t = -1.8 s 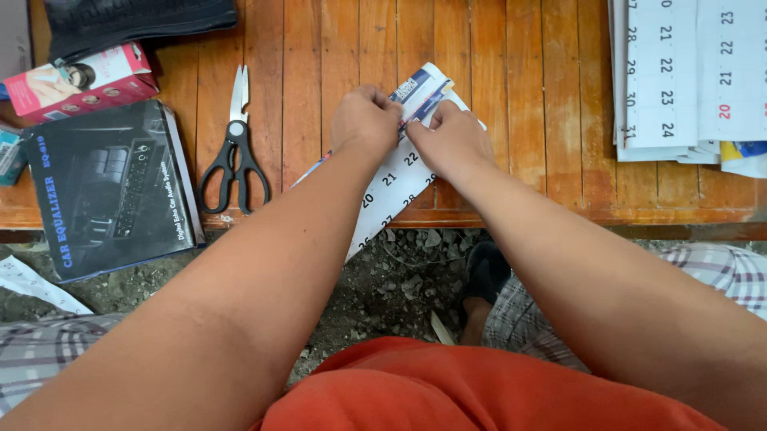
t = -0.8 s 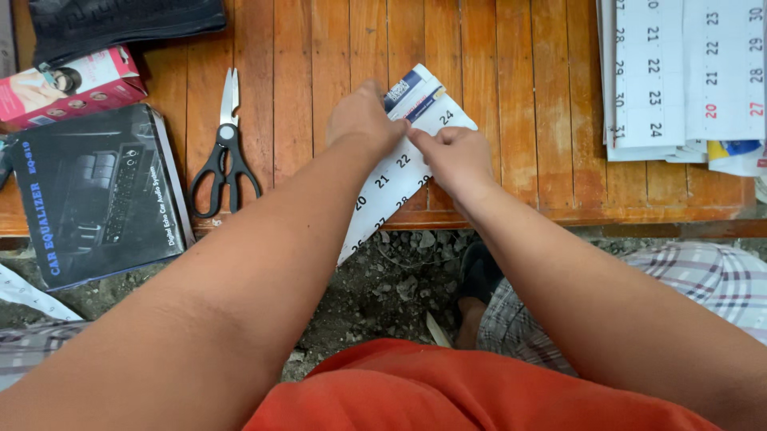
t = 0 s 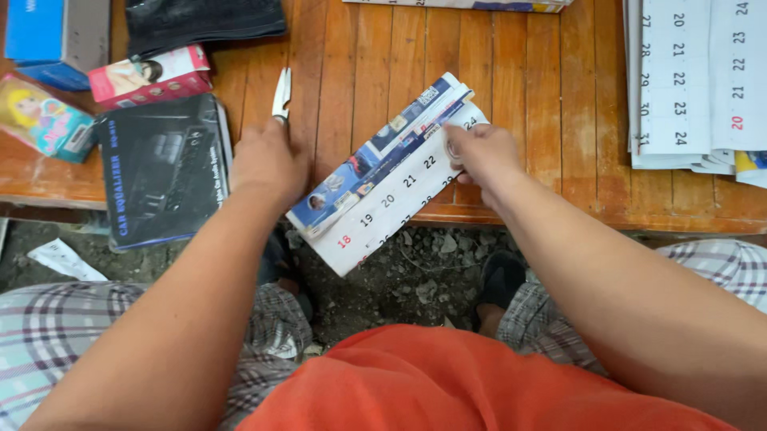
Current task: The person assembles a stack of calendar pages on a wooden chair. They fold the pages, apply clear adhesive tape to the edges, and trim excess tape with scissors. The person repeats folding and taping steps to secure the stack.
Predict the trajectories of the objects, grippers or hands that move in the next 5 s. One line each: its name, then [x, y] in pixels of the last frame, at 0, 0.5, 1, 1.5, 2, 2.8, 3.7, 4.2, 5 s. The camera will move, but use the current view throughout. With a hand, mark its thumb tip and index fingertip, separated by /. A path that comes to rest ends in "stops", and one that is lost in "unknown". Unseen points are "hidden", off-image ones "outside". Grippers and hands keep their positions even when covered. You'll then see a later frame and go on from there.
folded calendar page packet: [389, 174] [399, 170] [401, 169] [400, 163] [401, 162] [392, 178] [413, 173] [436, 168] [431, 396]
black-handled scissors: [278, 123] [298, 136] [368, 197] [384, 203] [382, 201] [310, 127] [276, 138] stops
roll of clear tape: [454, 150] [461, 152] [464, 147] [465, 146] [471, 155] [480, 213] [510, 186] [533, 166] outside
left hand: [304, 144]/[281, 132] [310, 167]/[271, 137] [375, 195]/[372, 206] [388, 202]/[387, 205] [388, 205]/[388, 202] [307, 167]/[285, 144] [409, 169]/[391, 109] [406, 188]/[409, 158] unknown
right hand: [451, 123]/[453, 146] [449, 135]/[454, 139] [459, 128]/[453, 131] [462, 125]/[454, 130] [462, 133]/[457, 140] [469, 176]/[480, 187] [459, 205]/[471, 211] [491, 165]/[514, 160] [681, 174]/outside

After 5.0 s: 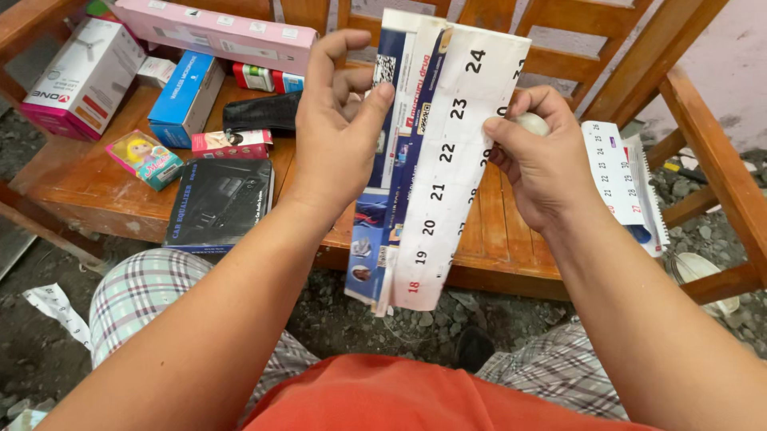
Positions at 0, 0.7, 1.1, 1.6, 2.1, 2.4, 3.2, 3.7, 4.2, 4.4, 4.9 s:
folded calendar page packet: [429, 168] [466, 108] [443, 169] [436, 193] [420, 208] [433, 218] [429, 214] [437, 208] [434, 213] [435, 218] [424, 223]
roll of clear tape: [531, 126] [561, 138] [544, 159] [526, 185] [512, 189] [526, 185] [528, 183] [514, 167] [506, 156] [510, 161] [512, 157]
left hand: [388, 91]/[365, 41] [404, 102]/[385, 78] [407, 110]/[405, 87] [423, 138]/[418, 129] [410, 116]/[404, 113] [411, 120]/[410, 108] [430, 122]/[420, 122] [381, 108]/[390, 122] [381, 134]/[393, 146] [387, 135]/[396, 147] [397, 133]/[402, 141]
right hand: [491, 123]/[516, 116] [523, 117]/[552, 125] [503, 153]/[527, 148] [493, 178]/[512, 174] [476, 186]/[495, 183] [489, 183]/[510, 178] [489, 183]/[510, 174] [479, 163]/[502, 152] [471, 140]/[497, 139] [471, 147]/[498, 145] [470, 151]/[498, 140]

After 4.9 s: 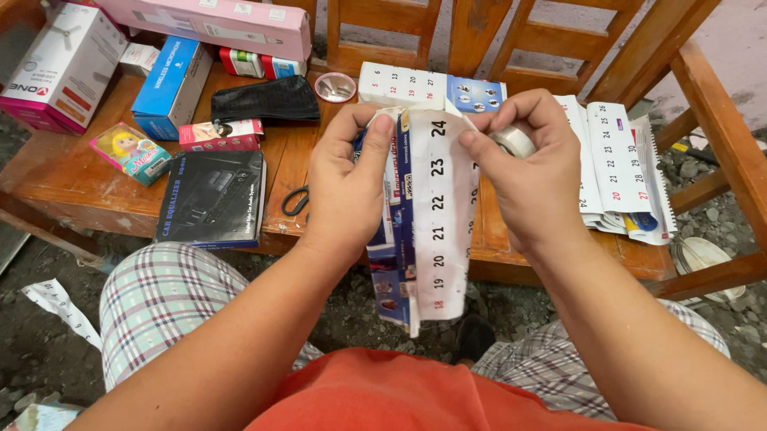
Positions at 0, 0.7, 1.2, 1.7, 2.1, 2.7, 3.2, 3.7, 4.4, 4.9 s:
folded calendar page packet: [419, 215] [424, 197] [420, 203] [429, 216] [424, 222] [433, 221] [434, 232] [437, 213] [428, 198] [438, 204]
roll of clear tape: [513, 142] [532, 105] [529, 96] [530, 100] [523, 113] [528, 106] [533, 102] [530, 98] [521, 115] [522, 112]
left hand: [389, 120]/[395, 127] [390, 85]/[394, 101] [393, 91]/[399, 105] [412, 116]/[413, 83] [401, 109]/[407, 98] [420, 123]/[433, 92] [394, 124]/[418, 134] [410, 107]/[400, 115] [419, 108]/[401, 111] [394, 103]/[406, 103]
right hand: [468, 137]/[498, 125] [475, 104]/[509, 89] [479, 110]/[507, 92] [482, 108]/[512, 88] [479, 129]/[506, 101] [485, 114]/[516, 90] [495, 126]/[518, 97] [487, 123]/[505, 98] [477, 108]/[505, 97] [485, 100]/[510, 95]

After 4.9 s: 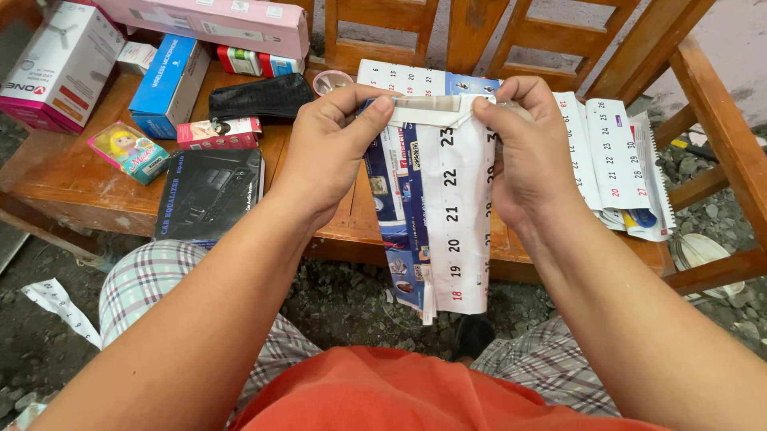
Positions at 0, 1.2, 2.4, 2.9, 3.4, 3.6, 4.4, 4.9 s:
folded calendar page packet: [434, 204] [402, 221] [409, 209] [436, 78] [423, 85] [412, 102] [398, 152] [398, 160]
roll of clear tape: [516, 113] [513, 155] [509, 105] [542, 83] [500, 115] hidden hidden hidden
left hand: [391, 103]/[402, 104] [381, 102]/[380, 84] [401, 91]/[395, 90] [369, 73]/[364, 52] [382, 102]/[386, 82] [375, 144]/[379, 128] [378, 226]/[381, 212] [388, 223]/[381, 214]
right hand: [480, 101]/[505, 96] [504, 109]/[512, 121] [464, 109]/[490, 95] [505, 64]/[496, 71] [466, 113]/[462, 103] [447, 151]/[440, 144] [414, 219]/[416, 217] [411, 221]/[418, 225]

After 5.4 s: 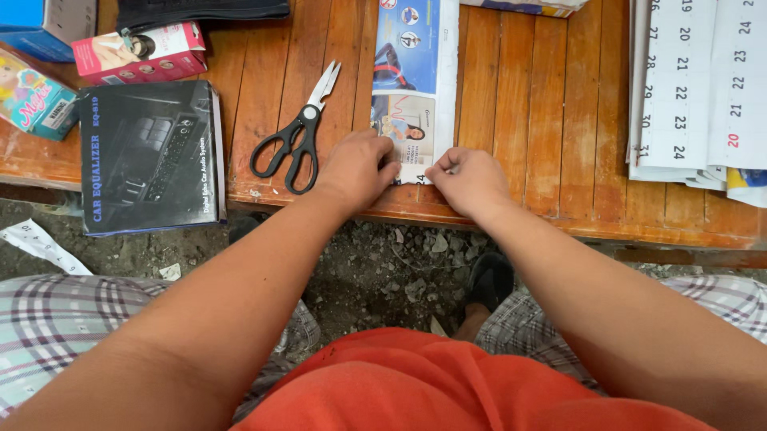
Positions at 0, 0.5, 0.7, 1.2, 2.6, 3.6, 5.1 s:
folded calendar page packet: [413, 84] [409, 89] [411, 85] [409, 83] [412, 86] [404, 92] [417, 107]
left hand: [396, 167]/[387, 161] [390, 161]/[384, 153] [394, 172]/[405, 162] [388, 170]/[362, 156] [374, 175]/[365, 163] [370, 170]/[357, 161] [397, 208]/[398, 213]
right hand: [429, 172]/[439, 176] [425, 180]/[454, 164] [427, 177]/[459, 155] [433, 174]/[464, 150] [474, 231]/[443, 178] [435, 210]/[415, 173] [396, 241]/[412, 192]

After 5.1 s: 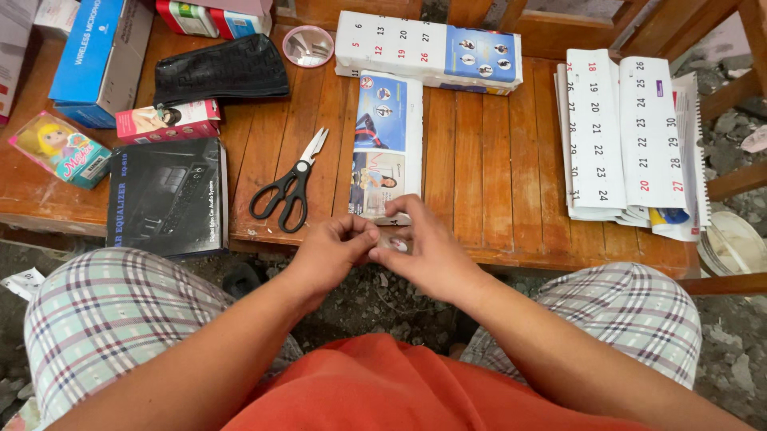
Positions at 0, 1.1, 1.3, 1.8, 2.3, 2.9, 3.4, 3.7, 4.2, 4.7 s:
folded calendar page packet: [387, 148] [382, 143] [383, 143] [385, 140] [388, 145] [391, 145] [397, 156] [404, 162] [398, 166] [396, 164]
roll of clear tape: [398, 244] [403, 218] [409, 212] [402, 205] hidden hidden [392, 217] [382, 226] [386, 236] hidden
left hand: [375, 233]/[376, 238] [353, 209]/[347, 215] [354, 208]/[347, 213] [360, 208]/[348, 215] [363, 213]/[339, 209] [365, 206]/[342, 203] [338, 203]/[324, 193] [362, 215]/[339, 201] [362, 223]/[346, 211] [363, 229]/[342, 204]
right hand: [373, 254]/[386, 216] [389, 219]/[403, 215] [392, 216]/[408, 213] [390, 211]/[406, 209] [393, 214]/[401, 205] [397, 207]/[407, 202] [375, 220]/[386, 218] [363, 228]/[376, 228] [370, 239]/[389, 248] [371, 245]/[395, 254]

